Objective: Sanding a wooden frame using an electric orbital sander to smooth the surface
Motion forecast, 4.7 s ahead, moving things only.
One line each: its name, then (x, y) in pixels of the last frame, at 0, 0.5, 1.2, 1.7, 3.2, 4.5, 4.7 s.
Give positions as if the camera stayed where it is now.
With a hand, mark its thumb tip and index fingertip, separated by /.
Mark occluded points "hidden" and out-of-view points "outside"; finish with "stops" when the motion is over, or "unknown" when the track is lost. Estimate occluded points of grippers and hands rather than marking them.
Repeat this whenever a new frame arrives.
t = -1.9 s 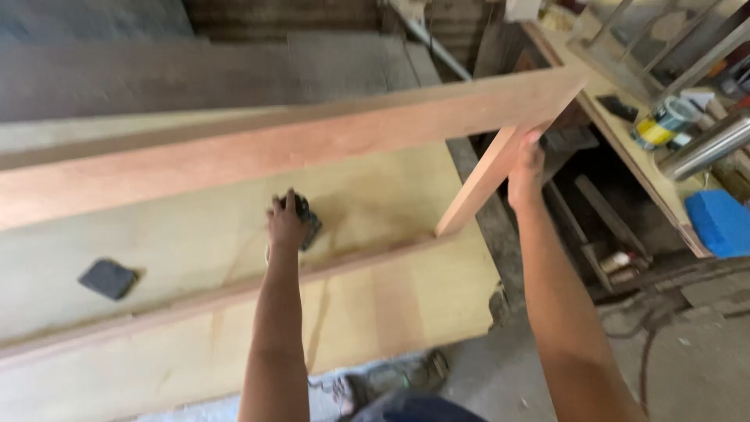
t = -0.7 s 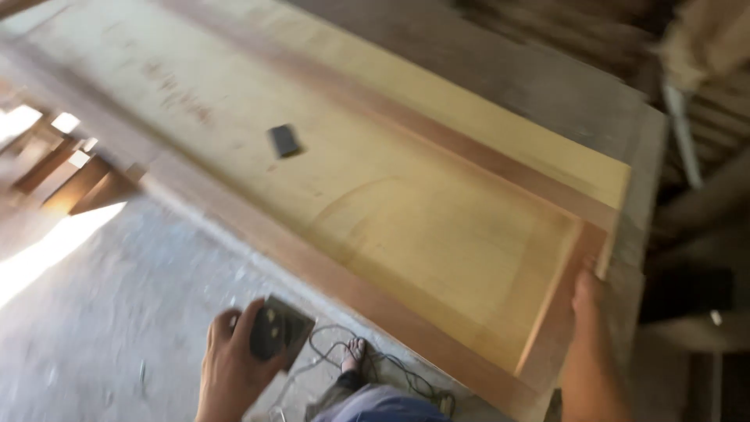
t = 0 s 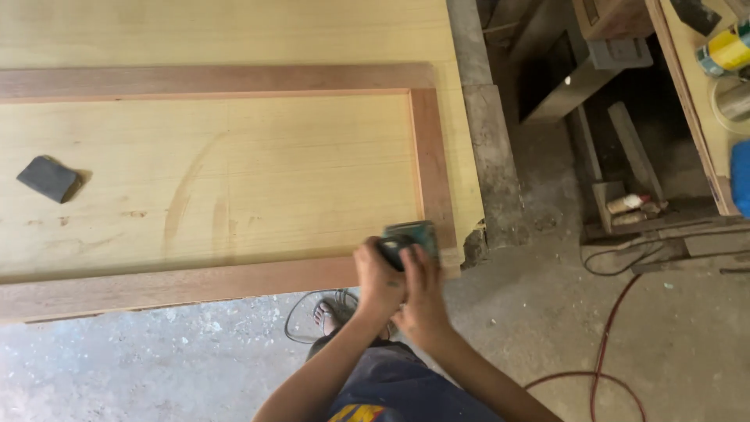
teal and black electric sander: (408, 247) (437, 229) (577, 274) (549, 285) (442, 241) (414, 68) (410, 46)
rectangular wooden frame: (223, 188) (232, 171) (330, 184) (344, 205) (238, 192) (270, 151) (270, 155)
left hand: (410, 253)/(395, 257) (396, 272)/(392, 244) (406, 262)/(394, 236) (402, 248)/(405, 231) (327, 266)/(312, 253) (262, 234)/(243, 228) (261, 232)/(244, 228)
right hand: (385, 307)/(406, 253) (430, 245)/(460, 202) (586, 294)/(585, 261) (565, 301)/(555, 269) (436, 242)/(447, 212) unknown

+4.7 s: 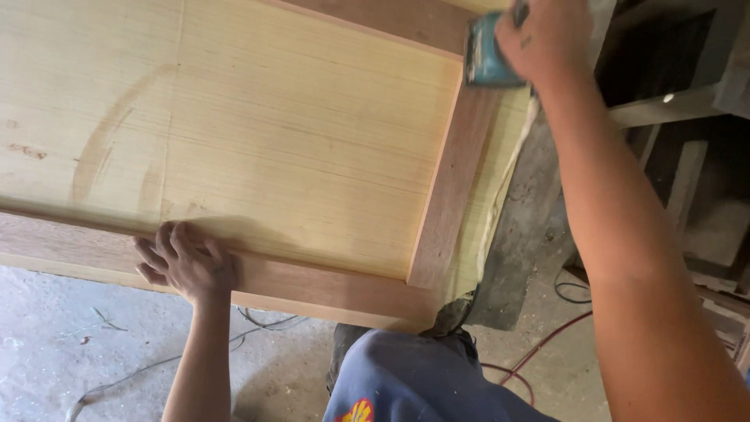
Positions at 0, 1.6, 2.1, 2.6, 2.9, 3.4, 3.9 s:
teal and black electric sander: (497, 49) (494, 56) (494, 35) (471, 117) (457, 165) (415, 327) (427, 275)
rectangular wooden frame: (240, 147) (276, 150) (296, 152) (273, 165) (269, 193) (261, 219) (258, 223)
right hand: (502, 31)/(514, 31) (502, 29)/(509, 33) outside/(513, 13) unknown

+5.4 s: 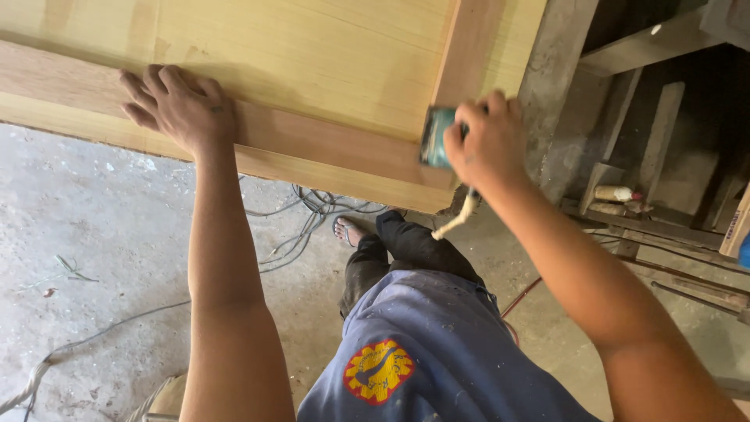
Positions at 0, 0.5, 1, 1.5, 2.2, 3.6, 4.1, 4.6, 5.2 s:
teal and black electric sander: (448, 137) (445, 166) (454, 183) (450, 174) (432, 181) outside (470, 172) outside outside
rectangular wooden frame: (258, 64) (284, 46) stops
left hand: (198, 84)/(184, 81) (423, 200)/(394, 128) (476, 210)/(442, 132) (473, 200)/(431, 127) (453, 205)/(412, 136) (525, 0)/outside (509, 172)/(438, 136) outside outside
right hand: (457, 123)/(464, 125) (446, 153)/(461, 154) (439, 155)/(448, 156) (434, 149)/(444, 148) (420, 156)/(428, 155) unknown

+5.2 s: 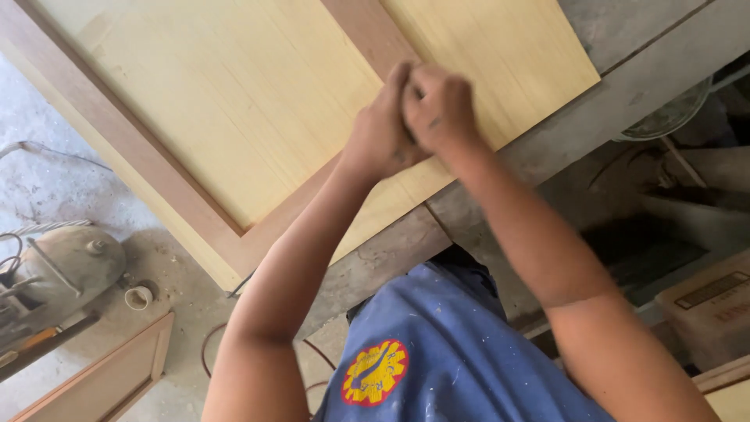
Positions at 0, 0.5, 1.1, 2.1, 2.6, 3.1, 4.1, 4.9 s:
teal and black electric sander: (411, 115) (424, 70) (421, 84) (250, 264) (386, 140) (417, 92) (208, 296) (441, 89)
left hand: (441, 141)/(407, 62) (448, 95)/(417, 12) (439, 111)/(406, 25) (282, 282)/(235, 230) (406, 165)/(380, 88) (434, 113)/(412, 53) (238, 314)/(191, 261) (459, 117)/(435, 30)
right hand: (412, 80)/(421, 96) (422, 29)/(432, 51) (414, 46)/(428, 66) (240, 244)/(251, 246) (381, 102)/(392, 122) unknown

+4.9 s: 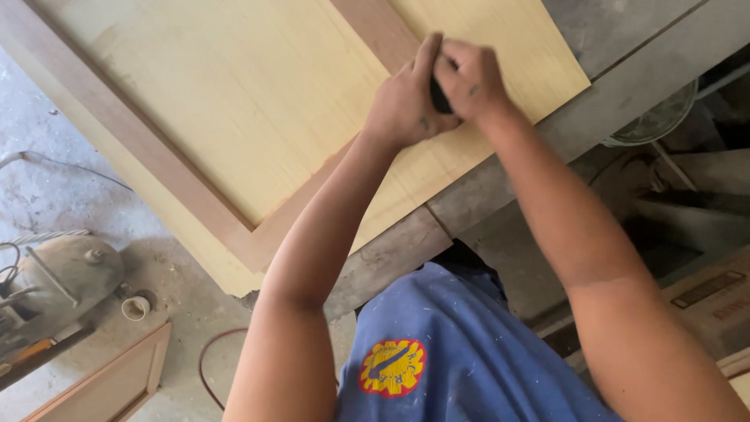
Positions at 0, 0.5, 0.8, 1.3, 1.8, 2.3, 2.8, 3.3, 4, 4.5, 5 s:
teal and black electric sander: (441, 91) (372, 153) (286, 231) (215, 300) (313, 201) (433, 73) (384, 108) (262, 242) (307, 215) (420, 117) (368, 204)
rectangular wooden frame: (229, 94) (229, 94) (229, 94) (229, 94) (229, 94) (229, 94) (229, 94) (229, 94) (229, 94) (247, 101) (243, 185)
left hand: (458, 118)/(434, 36) (392, 168)/(357, 102) (306, 246)/(264, 190) (244, 314)/(196, 267) (334, 217)/(294, 157) (449, 98)/(423, 20) (404, 129)/(368, 55) (281, 260)/(232, 205) (321, 229)/(260, 181) (376, 180)/(333, 148) (325, 251)/(293, 224)
right hand: (434, 54)/(448, 75) (362, 122)/(373, 130) (272, 208)/(285, 214) (199, 285)/(213, 283) (295, 178)/(306, 184) (424, 40)/(436, 55) (371, 78)/(384, 88) (241, 221)/(255, 223) (292, 186)/(300, 171) (397, 98)/(434, 58) (364, 199)/(366, 174)

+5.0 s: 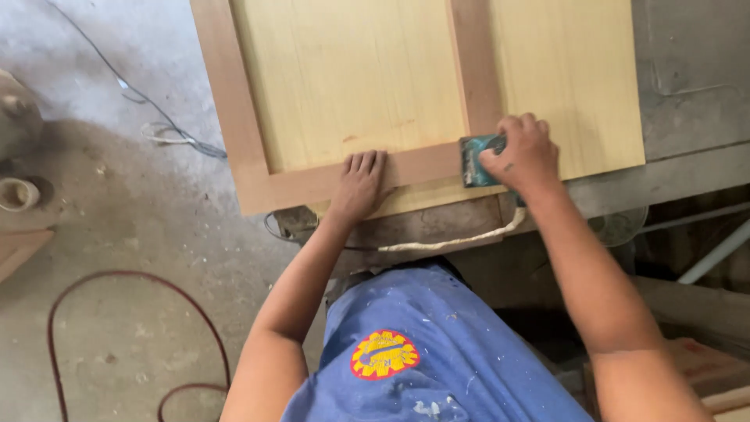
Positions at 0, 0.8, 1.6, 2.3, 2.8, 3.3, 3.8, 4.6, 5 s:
teal and black electric sander: (487, 161) (273, 199) (494, 168) (363, 182) (228, 205) (388, 167) (517, 145) (261, 194) (352, 177)
left hand: (394, 194)/(384, 152) (296, 218)/(269, 168) (487, 197)/(486, 138) (380, 207)/(350, 152) (259, 237)/(245, 188) (385, 196)/(392, 145) (497, 165)/(514, 113) (291, 223)/(254, 176) (359, 203)/(346, 153)
right hand: (489, 154)/(503, 134) (243, 192)/(253, 178) (479, 150)/(485, 141) (336, 177)/(339, 162) (198, 212)/(208, 199) (375, 155)/(389, 143) (518, 116)/(523, 112) (253, 161)/(269, 163) (349, 139)/(353, 153)

